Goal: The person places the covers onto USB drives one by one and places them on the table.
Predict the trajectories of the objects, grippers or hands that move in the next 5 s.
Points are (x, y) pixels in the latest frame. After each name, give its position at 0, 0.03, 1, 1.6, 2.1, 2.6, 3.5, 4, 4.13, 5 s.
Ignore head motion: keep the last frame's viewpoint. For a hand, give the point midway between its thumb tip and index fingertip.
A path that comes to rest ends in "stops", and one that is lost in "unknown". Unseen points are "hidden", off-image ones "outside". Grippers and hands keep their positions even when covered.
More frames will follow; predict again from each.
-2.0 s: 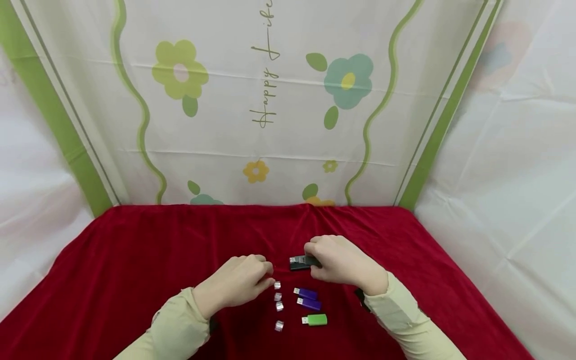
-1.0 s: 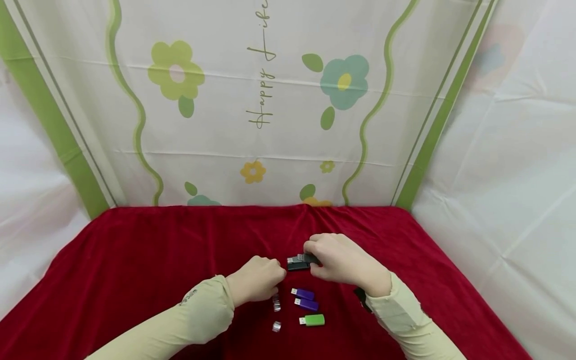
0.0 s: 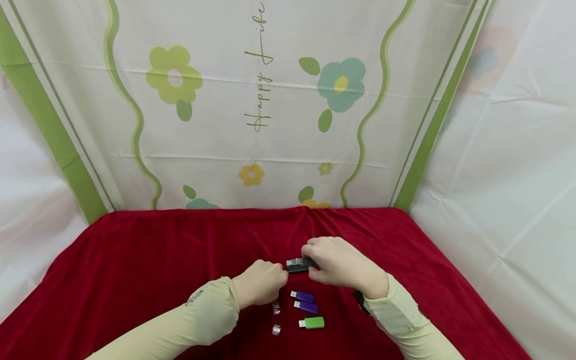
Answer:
clear USB cap: hidden hidden hidden (273, 251) (277, 251) (281, 253) (285, 259) stops
left hand: (273, 289) (273, 289) (273, 280) (272, 255) (278, 257) (281, 260) (285, 264) stops
right hand: (315, 269) (315, 269) (315, 267) (308, 264) (308, 258) (310, 258) (307, 265) (309, 267) (310, 268) (305, 269)

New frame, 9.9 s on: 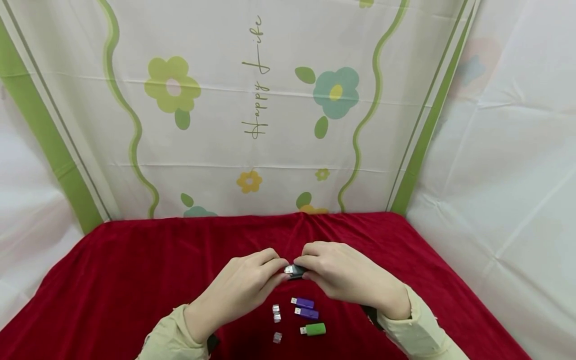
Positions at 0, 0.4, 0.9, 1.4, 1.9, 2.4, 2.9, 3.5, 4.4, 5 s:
gray USB drive: (298, 270) (298, 271) (300, 268) (300, 269) (299, 278) (299, 284) stops
clear USB cap: (289, 269) (289, 270) (292, 268) (294, 269) (292, 279) (291, 285) stops
left hand: (286, 277) (286, 279) (283, 280) (279, 284) (276, 289) (276, 291) (276, 293) (277, 293) (273, 294) (272, 298)
right hand: (302, 276) (303, 277) (307, 275) (308, 276) (307, 283) (306, 286) (306, 286) (306, 286) (307, 308) (309, 306)

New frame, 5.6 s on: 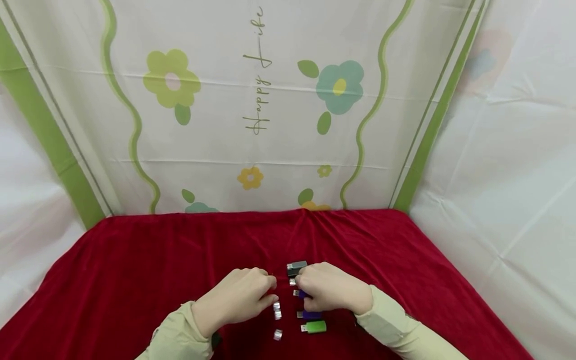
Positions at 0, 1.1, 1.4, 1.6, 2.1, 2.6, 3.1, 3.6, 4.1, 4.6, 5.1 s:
purple USB drive: (302, 294) (311, 290) (311, 290) (310, 289) (310, 289) (311, 289) (311, 286) (312, 283) (313, 278) (313, 273) (311, 272)
clear USB cap: (276, 306) hidden hidden hidden hidden hidden hidden (283, 279) (285, 274) stops
left hand: (272, 302) (271, 308) (271, 309) (273, 309) (277, 310) (275, 308) (276, 299) (281, 284) (286, 280) stops
right hand: (311, 299) (322, 294) (322, 293) (322, 293) (322, 294) (321, 293) (323, 291) (323, 288) (322, 285) (323, 279) (321, 278)

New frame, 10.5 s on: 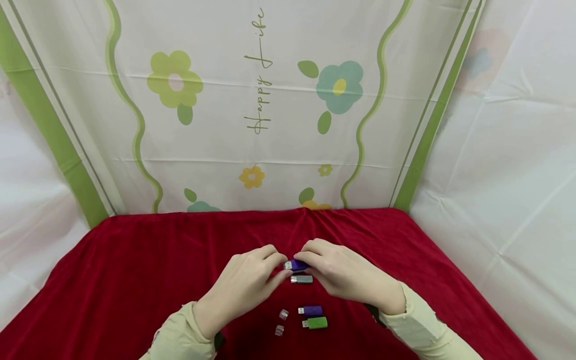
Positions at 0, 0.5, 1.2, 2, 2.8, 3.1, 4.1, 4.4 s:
purple USB drive: (298, 265) (297, 265) (296, 266) (299, 269) (302, 271) (305, 271) (303, 284) (302, 285)
clear USB cap: (288, 265) (287, 265) (287, 266) (290, 269) (292, 272) (296, 271) (297, 287) (295, 287)
right hand: (303, 268) (302, 270) (303, 268) (303, 275) (301, 276) (309, 277) (312, 289) (311, 290)

